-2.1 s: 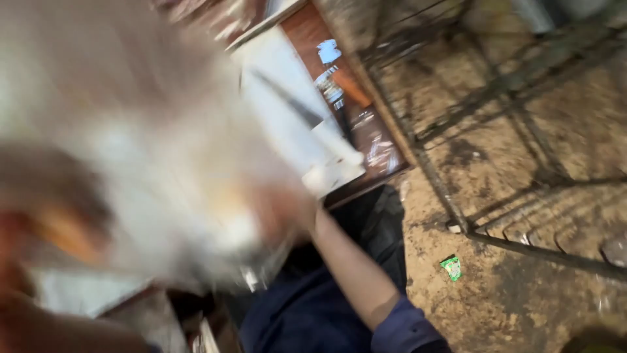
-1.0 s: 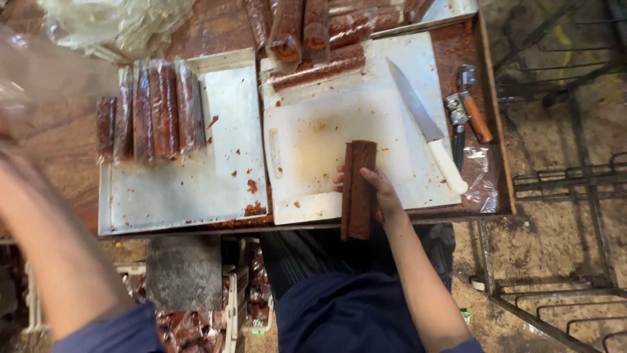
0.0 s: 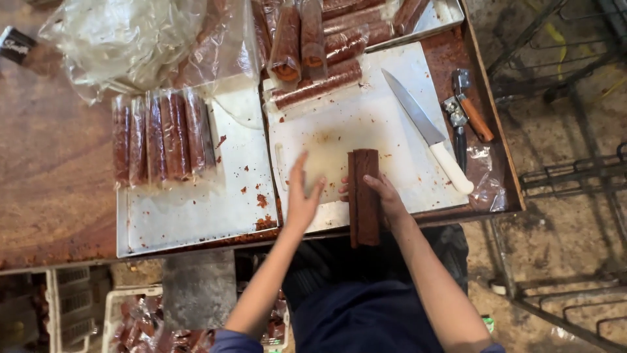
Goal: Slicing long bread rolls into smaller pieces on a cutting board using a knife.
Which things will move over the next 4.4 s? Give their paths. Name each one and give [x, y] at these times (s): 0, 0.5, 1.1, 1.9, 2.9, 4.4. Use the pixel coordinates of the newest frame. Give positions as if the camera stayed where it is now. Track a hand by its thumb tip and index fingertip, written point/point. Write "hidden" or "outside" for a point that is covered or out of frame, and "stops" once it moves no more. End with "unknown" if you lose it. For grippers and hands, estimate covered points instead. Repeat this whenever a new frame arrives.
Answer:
brown bread roll: [364, 198] [363, 199] [358, 198] [347, 171] [349, 171] [351, 168]
white-handled knife: [429, 134] [429, 134] [429, 134] [429, 128] [397, 169] [400, 194]
clear plastic wrapper: [223, 54] [223, 60] [210, 61] stops
left hand: [321, 174]/[305, 150] [260, 126]/[259, 113] [356, 186]/[322, 151] [361, 185]/[360, 143] [377, 170]/[388, 142] [367, 176]/[378, 147]
right hand: [364, 176]/[355, 163] [364, 178]/[358, 164] [371, 174]/[359, 160] [436, 168]/[442, 137] [406, 204]/[413, 204] [404, 225]/[418, 228]

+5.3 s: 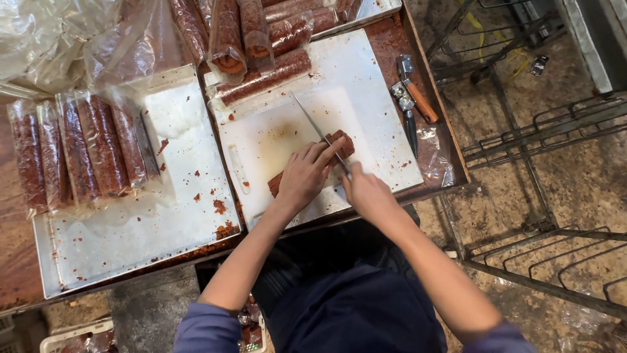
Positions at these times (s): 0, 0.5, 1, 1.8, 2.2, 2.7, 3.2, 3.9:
white-handled knife: [333, 150] [358, 194] [354, 187] [323, 151] [359, 203] [345, 193] [307, 148] [353, 207]
left hand: [329, 165]/[341, 139] [328, 160]/[335, 134] [322, 170]/[330, 141] [322, 164]/[327, 136] [320, 172]/[320, 138] [316, 173]/[320, 146] [314, 168]/[315, 141] [307, 184]/[302, 151]
right hand: [340, 179]/[351, 181] [370, 223]/[382, 223] [365, 222]/[379, 221] [330, 180]/[342, 180] [370, 237]/[382, 236] [360, 225]/[373, 229] [316, 177]/[330, 178] [366, 248]/[382, 247]

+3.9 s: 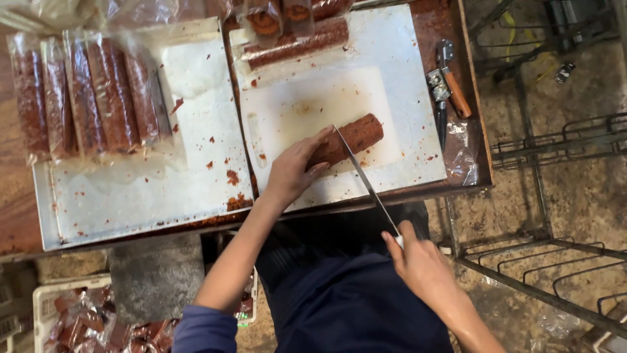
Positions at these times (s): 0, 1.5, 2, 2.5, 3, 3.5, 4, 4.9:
white-handled knife: [374, 196] [369, 205] [354, 200] [315, 140] [358, 208] [346, 200] [306, 147] [348, 203]
left hand: [329, 167]/[331, 131] [325, 169]/[329, 145] [323, 165]/[335, 148] [320, 161]/[324, 140] [318, 171]/[314, 143] [313, 168]/[320, 151] [310, 163]/[318, 147] [305, 175]/[297, 153]
right hand: [384, 239]/[400, 240] [381, 245]/[394, 245] [367, 238]/[382, 240] [323, 175]/[336, 173] [367, 242]/[382, 242] [359, 239]/[376, 241] [317, 183]/[331, 181] [362, 246]/[379, 247]

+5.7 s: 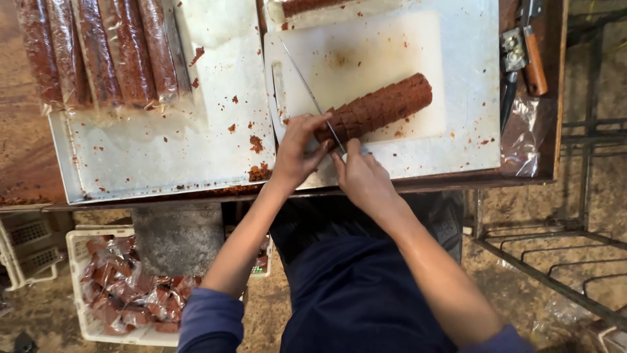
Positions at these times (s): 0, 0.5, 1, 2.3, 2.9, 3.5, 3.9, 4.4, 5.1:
brown bread roll: [370, 112] [371, 124] [383, 135] [223, 187] [227, 189] stops
brown bread roll: hidden hidden outside outside outside outside outside [497, 176] [439, 134]
white-handled knife: [324, 118] [364, 197] [462, 118] [448, 92] stops
clear plastic wrapper: hidden hidden outside outside outside outside outside [482, 146] [426, 97]
left hand: [332, 141]/[330, 116] [325, 141]/[317, 116] [337, 152]/[327, 115] [213, 175]/[213, 156] [269, 146]/[260, 117] outside outside [434, 212]/[440, 158] [446, 161]/[451, 119]
right hand: [334, 158]/[349, 155] [375, 232]/[387, 230] [469, 152]/[486, 139] [328, 156]/[310, 137] [424, 160]/[421, 152] [413, 166]/[410, 165] [412, 164]/[407, 163] [433, 143]/[409, 116] [446, 149]/[422, 128]

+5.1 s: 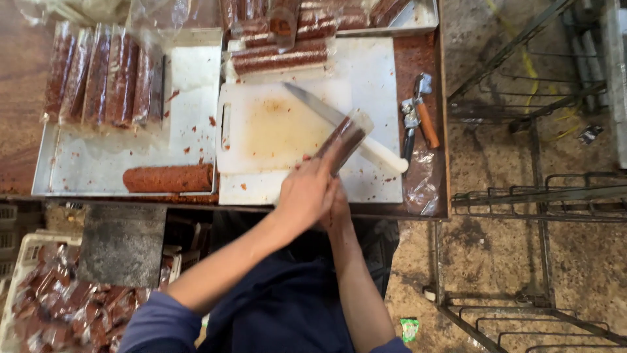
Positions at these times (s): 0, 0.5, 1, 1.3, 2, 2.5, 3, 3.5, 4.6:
brown bread roll: [333, 159] [331, 144] [316, 180] [304, 184] [312, 190] [322, 166] [307, 149] [301, 149] [297, 142]
white-handled knife: [343, 124] [343, 124] [343, 124] [343, 124] [343, 124] [343, 124] [361, 140] [379, 169] [336, 131]
clear plastic wrapper: [345, 140] [395, 120] [268, 11] [166, 12] stops
left hand: [339, 182]/[337, 146] [361, 174]/[444, 115] outside outside [283, 153]/[275, 125] [323, 176]/[304, 128] [317, 166]/[322, 114] [332, 152]/[349, 119] [333, 145]/[350, 121]
right hand: [365, 186]/[347, 167] [355, 180]/[341, 166] [335, 171]/[315, 149] [328, 176]/[297, 172] [318, 192]/[316, 158] [365, 167]/[369, 146] [365, 174]/[377, 151] [378, 200]/[387, 193] [334, 166]/[347, 174]

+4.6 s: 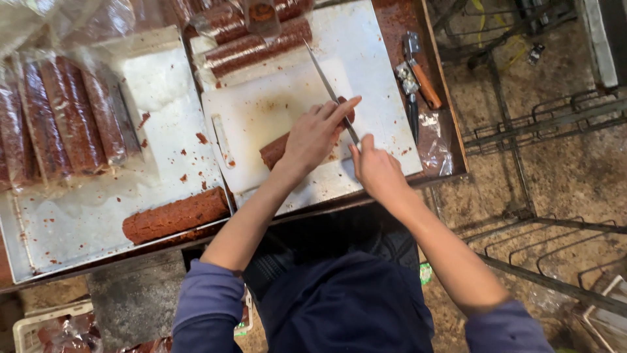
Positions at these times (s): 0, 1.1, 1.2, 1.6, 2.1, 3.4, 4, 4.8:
white-handled knife: [342, 113] [366, 166] [362, 164] [344, 142] [351, 165] [318, 120] [357, 181] [305, 117]
left hand: [341, 127]/[358, 99] [332, 141]/[352, 115] [331, 140]/[350, 114] [330, 141]/[349, 113] [328, 136]/[344, 110] [320, 143]/[335, 116] [311, 155]/[324, 127] [312, 149]/[325, 124]
right hand: [350, 150]/[363, 154] [374, 202]/[388, 201] [373, 203]/[386, 201] [349, 182]/[361, 183] [358, 199]/[371, 202] [329, 160]/[342, 159] [368, 222]/[381, 219] [316, 154]/[327, 152]

